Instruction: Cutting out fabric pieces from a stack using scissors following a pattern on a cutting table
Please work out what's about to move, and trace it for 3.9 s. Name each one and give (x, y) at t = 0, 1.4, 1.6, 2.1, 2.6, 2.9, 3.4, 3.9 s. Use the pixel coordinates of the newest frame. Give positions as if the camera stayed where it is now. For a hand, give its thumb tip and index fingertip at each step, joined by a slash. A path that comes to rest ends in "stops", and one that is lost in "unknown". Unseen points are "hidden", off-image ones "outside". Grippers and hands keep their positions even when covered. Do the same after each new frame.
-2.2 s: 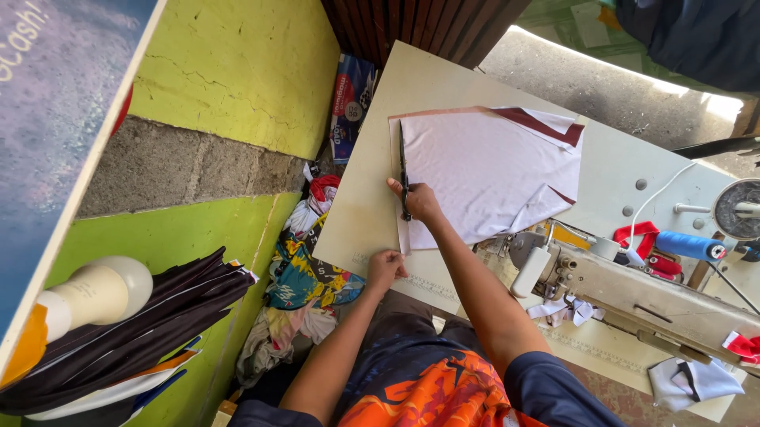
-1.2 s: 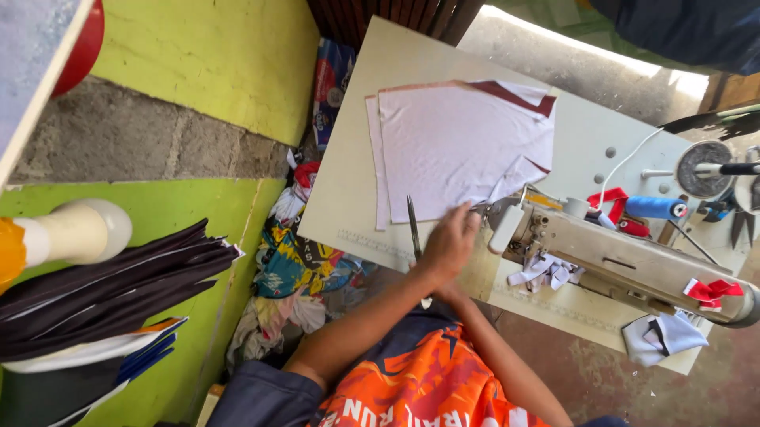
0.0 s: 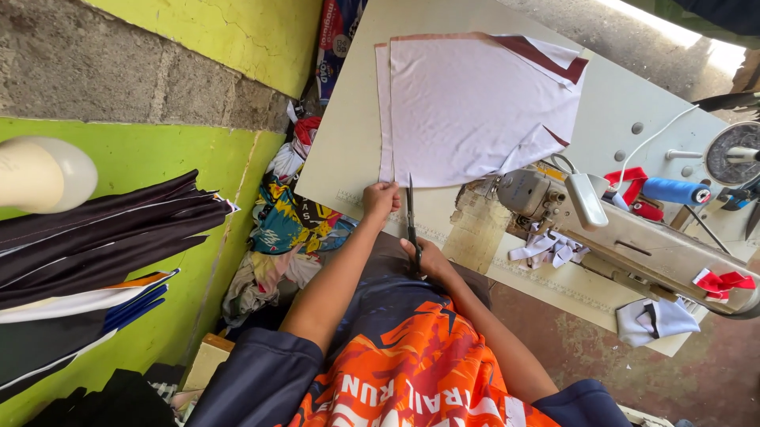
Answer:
black scissors: (412, 230) (408, 206) (407, 206) (407, 187) (406, 182) (406, 167) (407, 165) (406, 148)
right hand: (395, 241)/(404, 257) (390, 213)/(403, 232) (392, 213)/(404, 233) (388, 195)/(402, 215) (389, 188)/(402, 208) (389, 173)/(401, 196) (390, 171)/(403, 194) (388, 154)/(402, 178)

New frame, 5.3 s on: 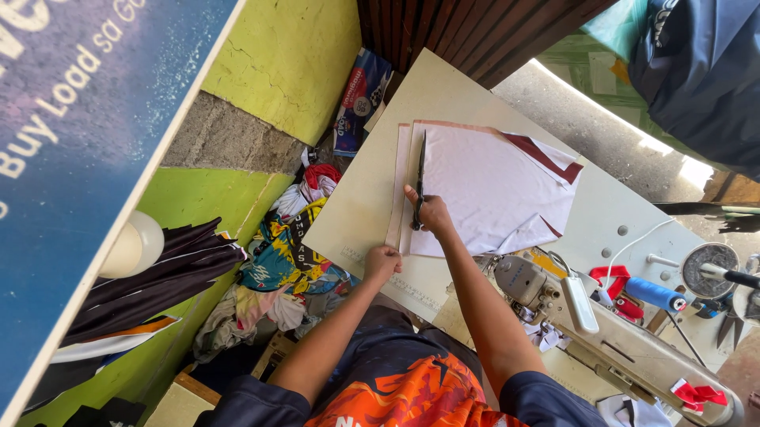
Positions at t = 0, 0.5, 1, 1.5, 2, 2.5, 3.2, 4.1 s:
black scissors: (419, 186) (421, 177) (420, 183) (423, 164) (428, 223) (430, 323) (417, 295) (418, 282)
left hand: (399, 258)/(403, 260) (401, 257)/(403, 261) (402, 259)/(404, 260) (400, 258)/(403, 261) (403, 249)/(410, 230) (400, 259)/(399, 260) (409, 255)/(410, 258) (409, 256)/(410, 257)
right hand: (403, 186)/(412, 211) (404, 177)/(414, 201) (402, 180)/(411, 208) (408, 158)/(417, 188) (420, 232)/(418, 256) (424, 337)/(426, 356) (403, 304)/(409, 317) (400, 289)/(409, 308)

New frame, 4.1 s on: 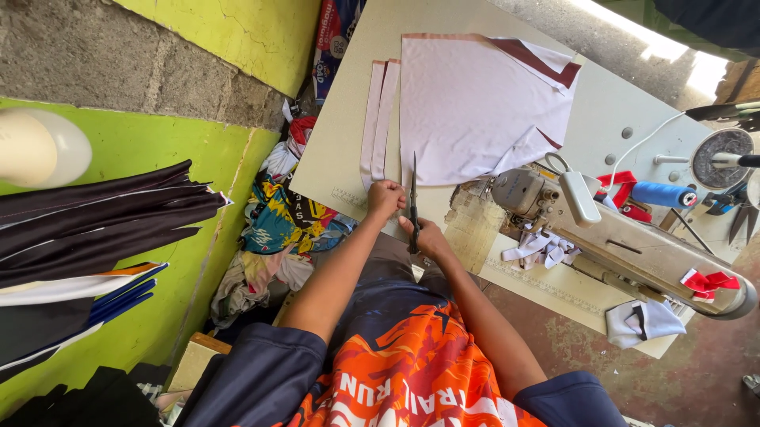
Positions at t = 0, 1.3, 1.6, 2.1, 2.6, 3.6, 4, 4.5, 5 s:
black scissors: (413, 209) (414, 187) (414, 168) (414, 169) (413, 146) (412, 127) (413, 112) (411, 104) (413, 92)
right hand: (395, 217)/(407, 237) (396, 194)/(409, 215) (396, 176)/(408, 196) (396, 175)/(408, 198) (396, 151)/(408, 176) (395, 129)/(408, 157) (394, 113)/(407, 144) (395, 104)/(407, 134) (395, 92)/(408, 122)

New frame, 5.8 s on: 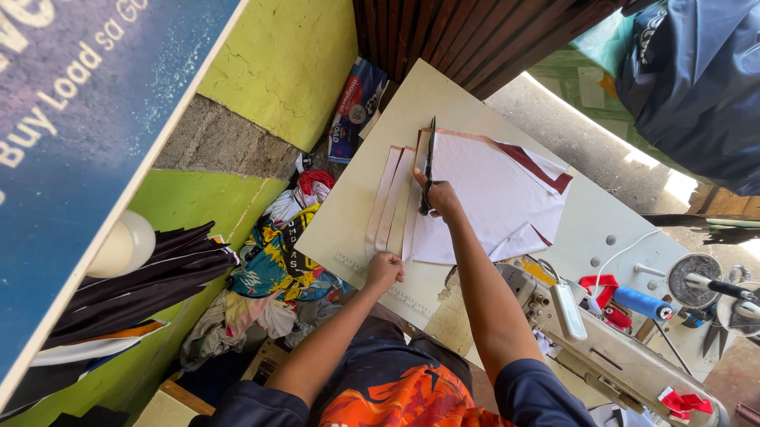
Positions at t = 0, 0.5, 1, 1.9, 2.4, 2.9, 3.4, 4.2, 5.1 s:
black scissors: (427, 172) (428, 229) (426, 315) (419, 299) (420, 302) (423, 284) (423, 287) (425, 267) (427, 249)
left hand: (401, 264)/(404, 267) (387, 260)/(389, 262) (406, 256)/(405, 263) (414, 256)/(414, 259) stops
right hand: (412, 168)/(422, 196) (419, 238)/(420, 260) (416, 324)/(418, 338) (406, 307)/(410, 325) (406, 309)/(412, 328) (408, 290)/(415, 310) (408, 296)/(416, 316) (408, 271)/(417, 292) (411, 252)/(419, 275)

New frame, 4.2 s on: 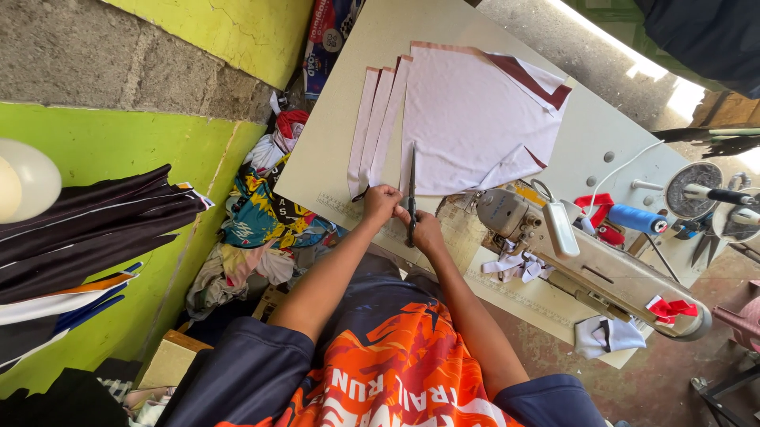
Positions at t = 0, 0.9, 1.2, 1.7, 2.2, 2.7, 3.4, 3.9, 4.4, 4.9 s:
black scissors: (412, 202) (412, 182) (414, 169) (413, 166) (416, 143) (416, 140) (418, 123) (418, 114) (418, 102) (428, 200)
left hand: (401, 194)/(401, 194) (401, 190)/(401, 195) (399, 194)/(400, 196) (401, 195)/(400, 194) (400, 195)/(400, 193) (399, 196)/(400, 194) (398, 197)/(401, 198) (398, 197)/(401, 198) (398, 198)/(401, 198) (394, 177)/(377, 156)
right hand: (394, 208)/(405, 228) (396, 187)/(406, 211) (395, 175)/(407, 198) (397, 169)/(408, 194) (398, 145)/(409, 172) (399, 141)/(409, 170) (400, 119)/(410, 151) (401, 112)/(412, 141) (399, 100)/(414, 131) (412, 213)/(419, 235)

